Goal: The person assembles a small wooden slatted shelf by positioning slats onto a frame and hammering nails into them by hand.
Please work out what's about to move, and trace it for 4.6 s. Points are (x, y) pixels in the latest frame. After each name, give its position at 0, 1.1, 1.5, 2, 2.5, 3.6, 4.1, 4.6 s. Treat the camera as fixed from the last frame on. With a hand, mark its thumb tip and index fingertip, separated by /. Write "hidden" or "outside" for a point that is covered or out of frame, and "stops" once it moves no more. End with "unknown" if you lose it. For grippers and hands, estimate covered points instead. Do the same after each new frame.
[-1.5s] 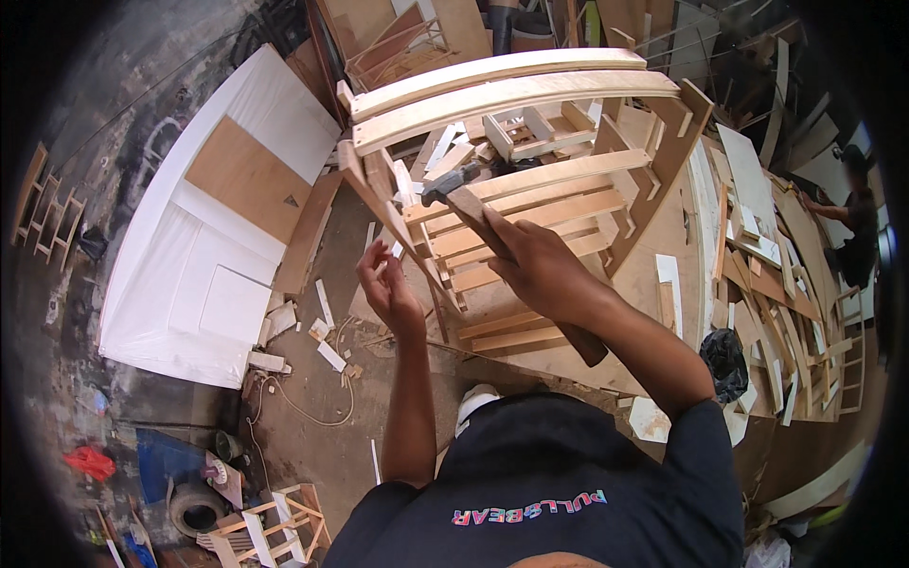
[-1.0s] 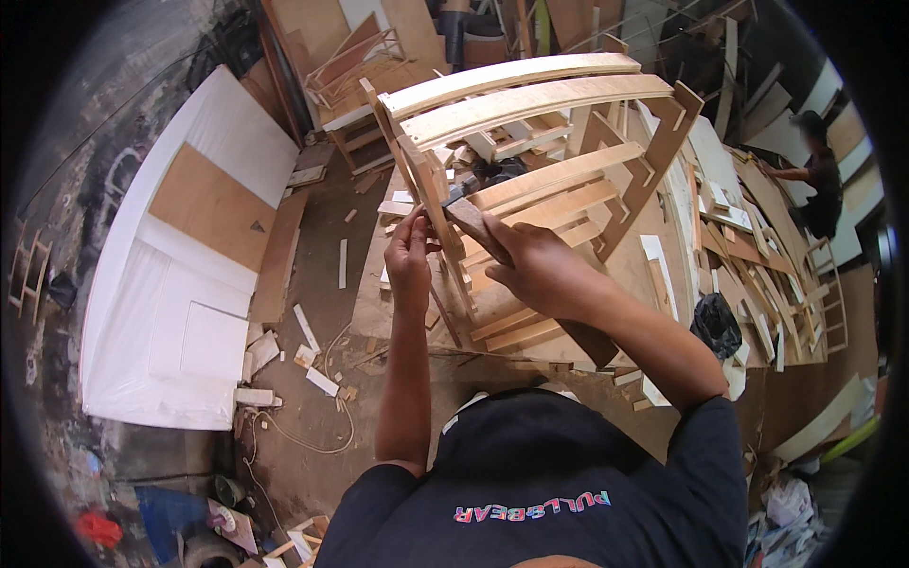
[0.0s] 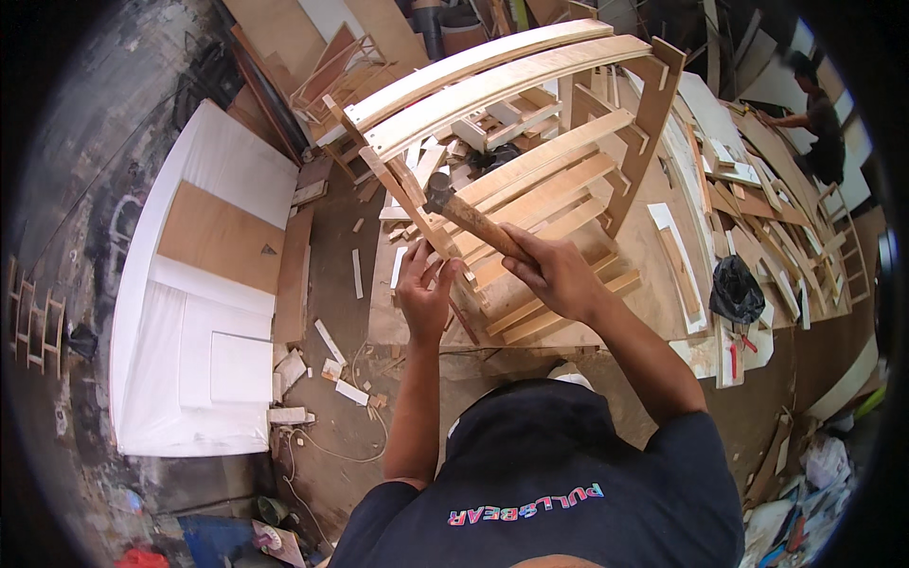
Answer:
claw hammer with wooden handle: (500, 241) (509, 234) (504, 235) (516, 240) (503, 193) (499, 175) (568, 266) (627, 330)
left hand: (457, 261)/(430, 235) (451, 263)/(429, 246) (451, 265)/(432, 246) (456, 263)/(429, 242) (455, 264)/(431, 245) (444, 270)/(428, 254) (517, 318)/(516, 315) (592, 319)/(593, 317)
right hand: (506, 261)/(503, 222) (504, 252)/(511, 266) (506, 250)/(509, 274) (523, 271)/(523, 254) (527, 217)/(499, 185) (507, 192)/(469, 184) (580, 306)/(574, 266) (615, 362)/(628, 335)

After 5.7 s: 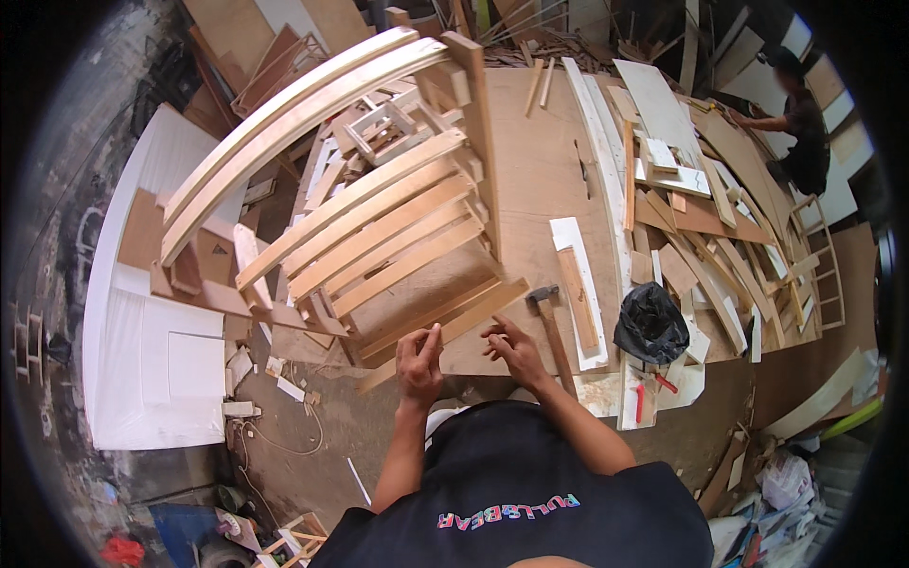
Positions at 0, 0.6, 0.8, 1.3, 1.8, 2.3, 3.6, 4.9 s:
light wooden slat: (452, 329) (410, 309) (404, 267) (362, 193) (332, 196) (339, 195) (350, 183) (344, 188)
left hand: (435, 348)/(437, 326) (333, 372)/(310, 354) (268, 369)/(249, 353) (238, 261)/(244, 241) (248, 282)/(238, 266) (236, 288)/(235, 267) (245, 269)/(244, 254) (247, 266)/(244, 252)
right hand: (491, 336)/(487, 324) (482, 285)/(471, 286) (504, 260)/(493, 259) (449, 169)/(440, 172) (394, 167)/(401, 163) (439, 209)/(441, 200) (450, 223)/(450, 223) (501, 108)/(472, 114)

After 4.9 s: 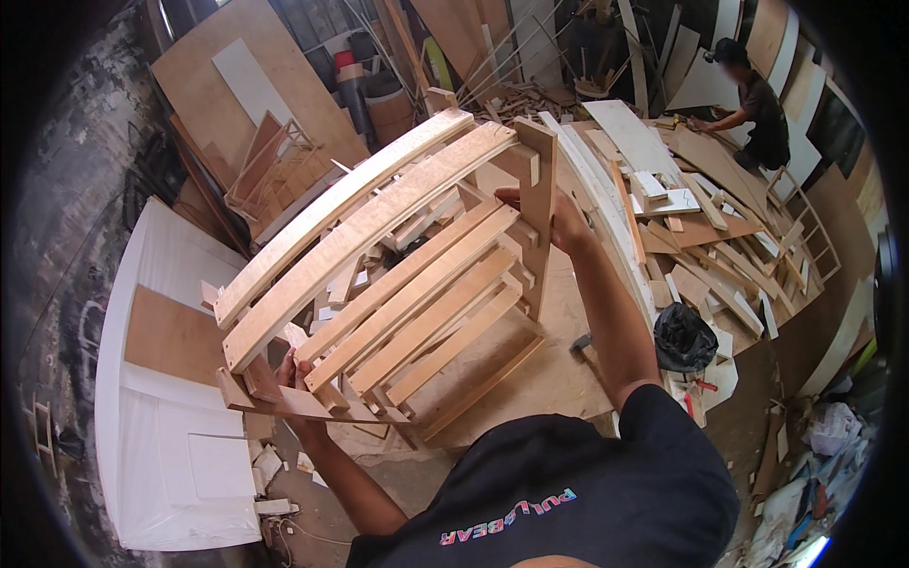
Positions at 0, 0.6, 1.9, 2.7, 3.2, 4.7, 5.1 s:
claw hammer with wooden handle: (592, 364) (592, 364) (592, 364) (617, 379) (609, 387) (275, 453) (290, 458)
light wooden slat: (398, 275) (396, 273) (312, 344) stops
left hand: (299, 365)/(290, 351) (293, 371)/(289, 363) (308, 398)/(315, 385) (547, 399)/(554, 402) (528, 431)/(537, 430) (326, 364)/(309, 335) (337, 369)/(329, 343)
right hand: (535, 179)/(504, 188) (537, 181)/(503, 185) (582, 204)/(554, 204) (599, 398)/(605, 378) (593, 403)/(598, 391) (359, 479)/(360, 451) (329, 482)/(346, 474)

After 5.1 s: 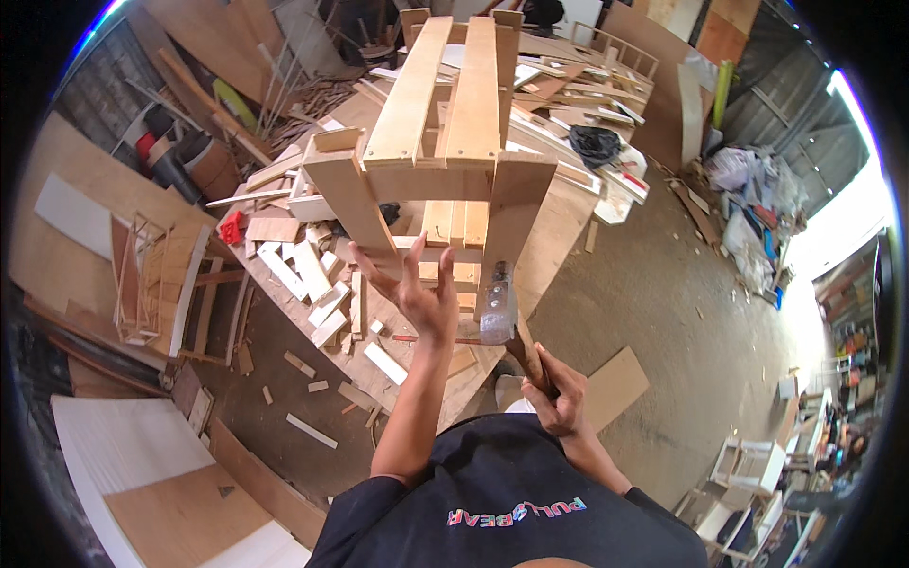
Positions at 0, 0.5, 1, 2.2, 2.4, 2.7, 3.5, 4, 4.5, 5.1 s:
claw hammer with wooden handle: (520, 341) (518, 373) (491, 300) (484, 265) (484, 269) (477, 265) (486, 256) (474, 265) (475, 272) (488, 253)
light wooden slat: (438, 222) (438, 222) (438, 222) hidden hidden hidden hidden hidden hidden (416, 232)
right hand: (525, 384)/(538, 344) (513, 414)/(538, 379) (514, 349)/(517, 297) (518, 321)/(512, 265) (522, 322)/(516, 266) (519, 322)/(510, 266) (521, 319)/(506, 263) (523, 320)/(505, 265) (525, 321)/(508, 267) (530, 322)/(511, 267)

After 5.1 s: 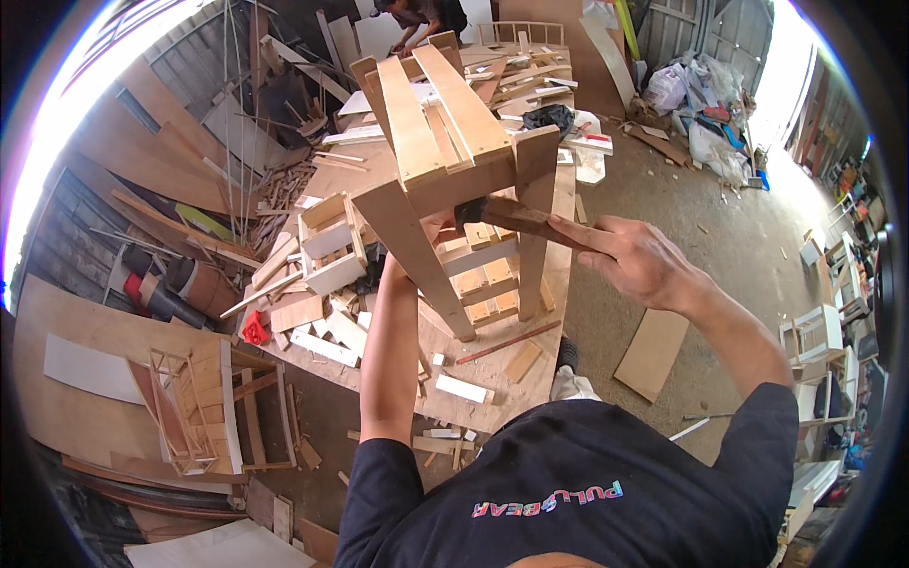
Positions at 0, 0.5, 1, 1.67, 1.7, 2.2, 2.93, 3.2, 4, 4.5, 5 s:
claw hammer with wooden handle: (534, 222) (527, 229) (532, 249) (527, 254) (528, 250) (538, 258) (599, 311) (614, 261) (567, 138) (523, 131) (447, 86)
light wooden slat: (452, 244) (451, 247) (449, 249) (442, 255) (443, 252) (450, 251) (471, 140) (471, 140) (447, 173) (434, 187) (436, 175)
left hand: (459, 198)/(462, 199) (456, 200)/(461, 198) (462, 198)/(467, 196) (453, 202)/(458, 203) (455, 199)/(461, 200) (463, 198)/(465, 196) (411, 365)/(414, 364) (584, 345)/(583, 342) (437, 136)/(425, 129) (421, 147)/(408, 148) (420, 144)/(407, 140)
right hand: (588, 268)/(552, 229) (578, 262)/(545, 225) (579, 267)/(547, 234) (577, 283)/(540, 250) (580, 279)/(543, 245) (584, 289)/(548, 254) (610, 338)/(612, 300) (624, 290)/(621, 261) (582, 152)/(571, 142) (542, 137)/(529, 134) (472, 88)/(448, 77)

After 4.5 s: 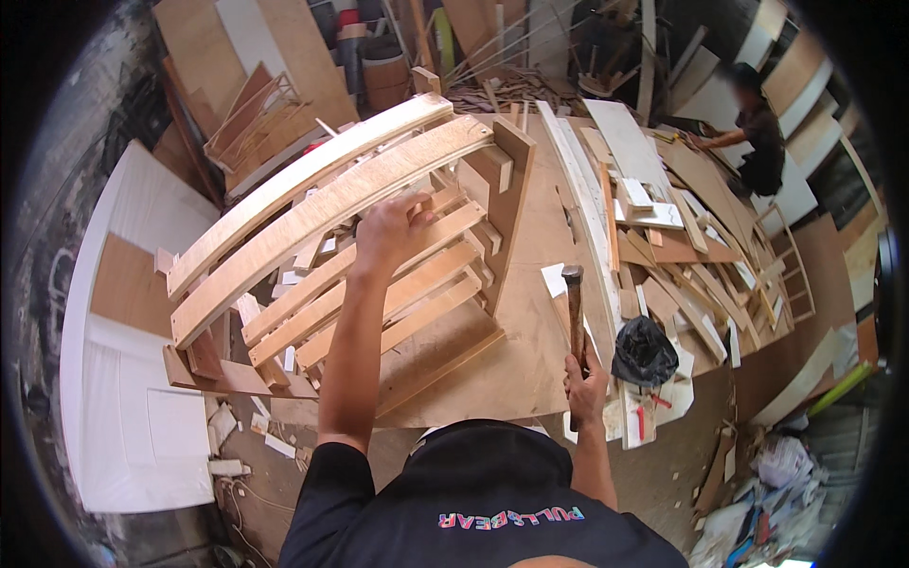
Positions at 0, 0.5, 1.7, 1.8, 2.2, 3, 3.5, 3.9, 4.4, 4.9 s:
claw hammer with wooden handle: (577, 329) (553, 198) (541, 185) (537, 192) (540, 190) (535, 190) (532, 185) (528, 191) (529, 185) (528, 181)
right hand: (568, 359)/(582, 338) (576, 235)/(569, 191) (548, 202)/(541, 192) (549, 203)/(540, 193) (549, 200)/(544, 189) (550, 204)/(539, 192) (546, 208)/(531, 194) (544, 206)/(517, 178) (541, 205)/(517, 179) (539, 204)/(514, 170)

